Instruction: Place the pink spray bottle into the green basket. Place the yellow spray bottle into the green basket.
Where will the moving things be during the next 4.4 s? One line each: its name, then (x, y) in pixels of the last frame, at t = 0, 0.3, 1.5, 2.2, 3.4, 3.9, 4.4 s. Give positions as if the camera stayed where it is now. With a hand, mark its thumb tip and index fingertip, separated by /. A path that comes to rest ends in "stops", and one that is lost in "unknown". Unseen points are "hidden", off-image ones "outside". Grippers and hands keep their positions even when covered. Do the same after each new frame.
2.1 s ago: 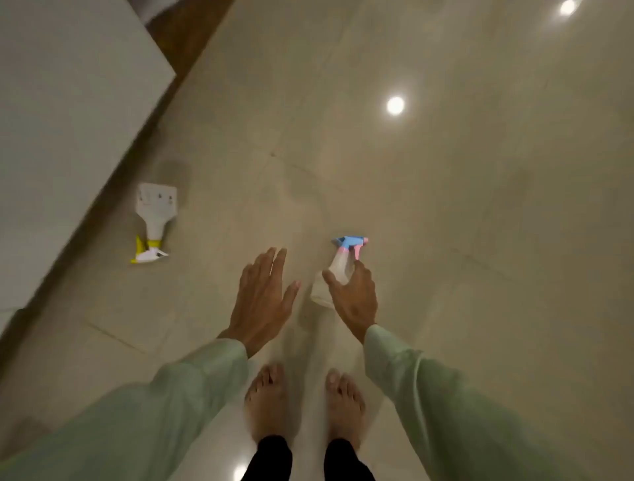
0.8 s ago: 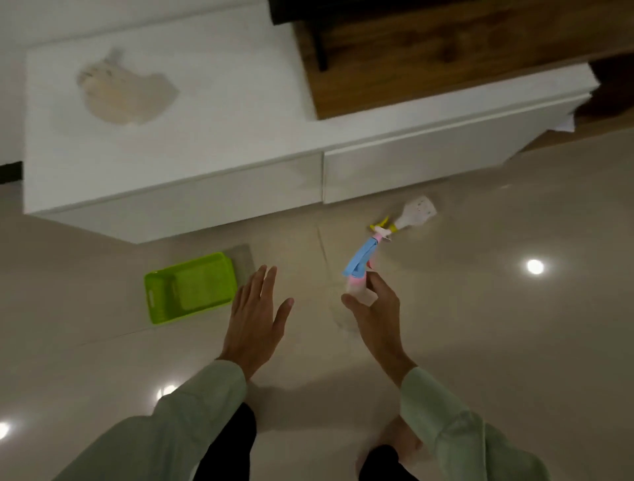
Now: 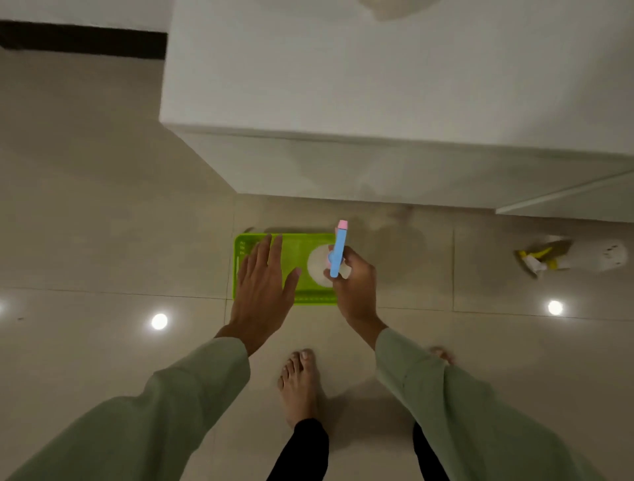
spray bottle with blue and pink trigger: (329, 260) (317, 254) stops
spray bottle with yellow and white trigger: (580, 257) (580, 257) (580, 257) (580, 257) (551, 293) (332, 293) (265, 263)
left hand: (296, 267)/(276, 237) (290, 267)/(276, 241) outside (586, 268)/(585, 240) (480, 333)/(464, 272) (270, 342)/(246, 284) (227, 286)/(213, 249)
right hand: (331, 271)/(331, 258) (322, 264)/(317, 253) outside (597, 282)/(587, 242) (538, 335)/(549, 295) (311, 319)/(328, 274) (254, 272)/(266, 251)

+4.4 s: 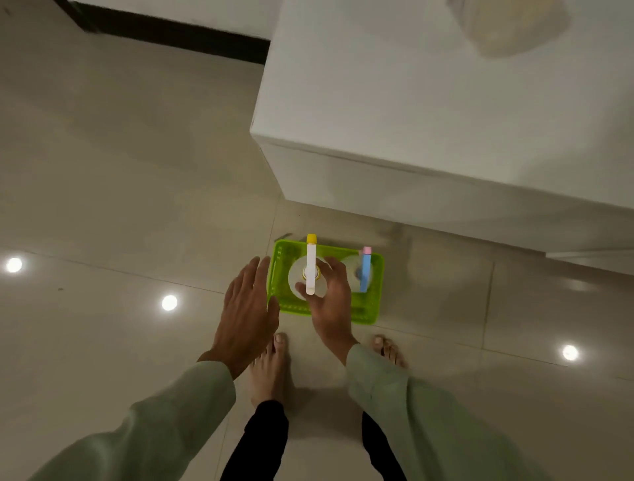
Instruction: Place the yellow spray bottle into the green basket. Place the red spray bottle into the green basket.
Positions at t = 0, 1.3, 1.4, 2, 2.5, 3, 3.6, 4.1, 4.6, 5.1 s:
spray bottle with yellow and white trigger: (308, 275) (303, 263) stops
spray bottle with red collar: (503, 22) (503, 22) (503, 22) outside outside (388, 247) (326, 303) (322, 296) stops
left hand: (273, 295)/(264, 255) (293, 240)/(297, 188) (317, 189)/(319, 120) outside (360, 12)/outside (290, 253)/(293, 194) (275, 313)/(276, 277) (276, 309)/(277, 279) (281, 296)/(282, 268) (293, 292)/(288, 260)
right hand: (297, 283)/(310, 263) (355, 244)/(395, 194) (417, 179)/(479, 116) outside (458, 0)/outside (367, 251)/(390, 235) (322, 316)/(326, 295) (324, 304)/(319, 288) (310, 311)/(327, 294) (313, 301)/(326, 291)

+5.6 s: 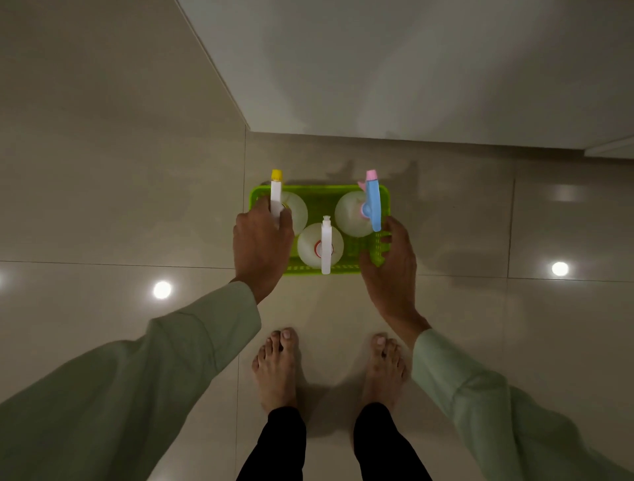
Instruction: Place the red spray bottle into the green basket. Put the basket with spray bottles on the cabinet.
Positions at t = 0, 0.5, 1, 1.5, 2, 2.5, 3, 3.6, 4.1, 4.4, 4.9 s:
spray bottle with blue and pink trigger: (361, 210) (358, 209) (357, 210) (358, 210) (358, 210) (358, 210) (358, 210) (561, 137) hidden hidden outside
spray bottle with yellow and white trigger: (285, 208) (287, 208) (287, 210) (284, 211) (284, 211) (284, 211) (284, 211) (318, 142) hidden hidden outside
spray bottle with red collar: (321, 245) (321, 245) (321, 245) (319, 245) (320, 245) (320, 245) (323, 246) (433, 258) hidden hidden outside
green plastic basket: (321, 227) (321, 227) (321, 227) (321, 227) (321, 227) (321, 227) (320, 230) (412, 217) hidden outside outside
left hand: (284, 206)/(275, 211) (286, 205)/(282, 223) (293, 208)/(279, 208) (287, 227)/(261, 206) (285, 234)/(268, 213) (268, 243)/(239, 213) (250, 238)/(251, 223) (218, 233)/(229, 207) unknown
right hand: (364, 253)/(384, 220) (354, 205)/(359, 211) (344, 218)/(370, 198) (311, 246)/(332, 233) (303, 245)/(329, 247) (375, 242)/(399, 218) (384, 240)/(381, 204) (581, 226)/(565, 129) unknown

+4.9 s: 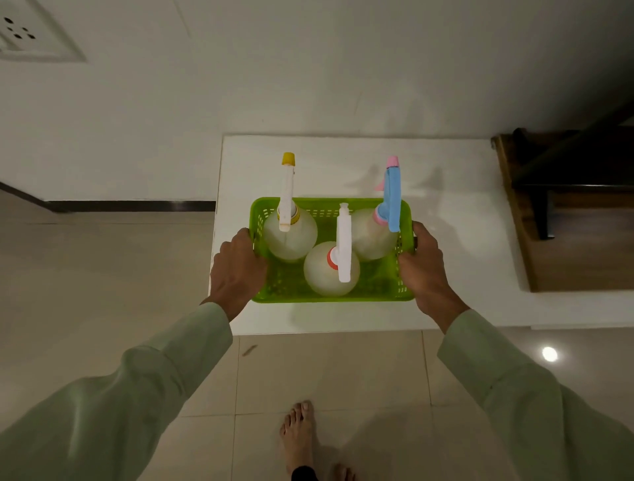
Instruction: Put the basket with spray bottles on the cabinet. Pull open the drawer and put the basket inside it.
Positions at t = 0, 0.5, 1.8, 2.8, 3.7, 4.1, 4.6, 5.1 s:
spray bottle with blue and pink trigger: (377, 223) (369, 213) (369, 213) (369, 213) (369, 213) (369, 213) (372, 209) (429, 299)
spray bottle with yellow and white trigger: (289, 221) (283, 214) (283, 214) (283, 214) (283, 214) (283, 214) (286, 208) (321, 302)
spray bottle with red collar: (333, 263) (333, 256) (333, 256) (333, 256) (333, 256) (333, 256) (333, 252) (380, 362)
green plastic basket: (332, 250) (326, 244) (326, 244) (326, 244) (326, 244) (326, 244) (327, 244) (371, 338)
white cabinet drawer: hidden hidden (366, 354) (373, 422) (373, 430) stops
left hand: (251, 253)/(250, 247) (264, 325)/(254, 317) (310, 386)/(311, 376) outside (339, 460)/(340, 429) (270, 316)/(268, 290) (260, 273)/(258, 246) (279, 383)/(280, 330)
right hand: (406, 255)/(393, 228) (425, 325)/(431, 317) (372, 390)/(367, 383) outside (406, 461)/(401, 429) (421, 304)/(432, 280) (408, 278)/(401, 241) (467, 372)/(459, 336)

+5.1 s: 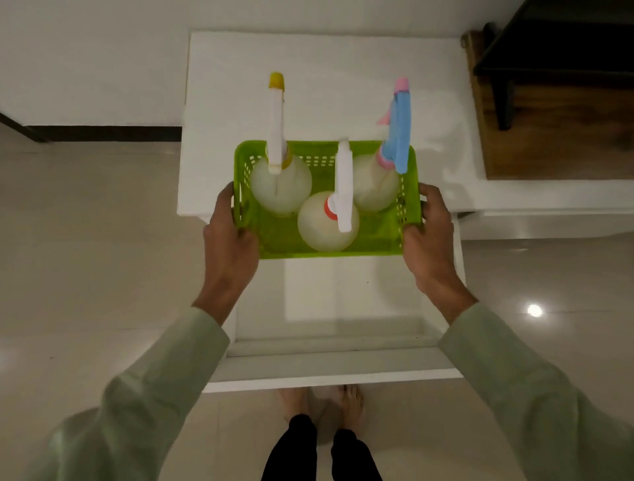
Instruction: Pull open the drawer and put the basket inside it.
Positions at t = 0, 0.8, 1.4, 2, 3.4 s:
spray bottle with blue and pink trigger: (381, 167) (363, 277) (362, 294) (368, 296) hidden
spray bottle with yellow and white trigger: (280, 169) (302, 278) (307, 296) (317, 298) hidden
spray bottle with red collar: (331, 212) (335, 306) (337, 323) (344, 323) hidden
green plastic basket: (327, 201) (334, 296) (336, 310) (344, 311) hidden
white cabinet drawer: (337, 307) (337, 307) (337, 307) (337, 307) (333, 233)
left hand: (239, 230)/(238, 183) (282, 310)/(281, 292) (293, 315)/(286, 310) (330, 365)/(322, 348) (322, 235)/(319, 202)
right hand: (412, 225)/(403, 189) (389, 312)/(388, 299) (384, 317)/(389, 309) (371, 364)/(371, 343) (367, 234)/(367, 193)

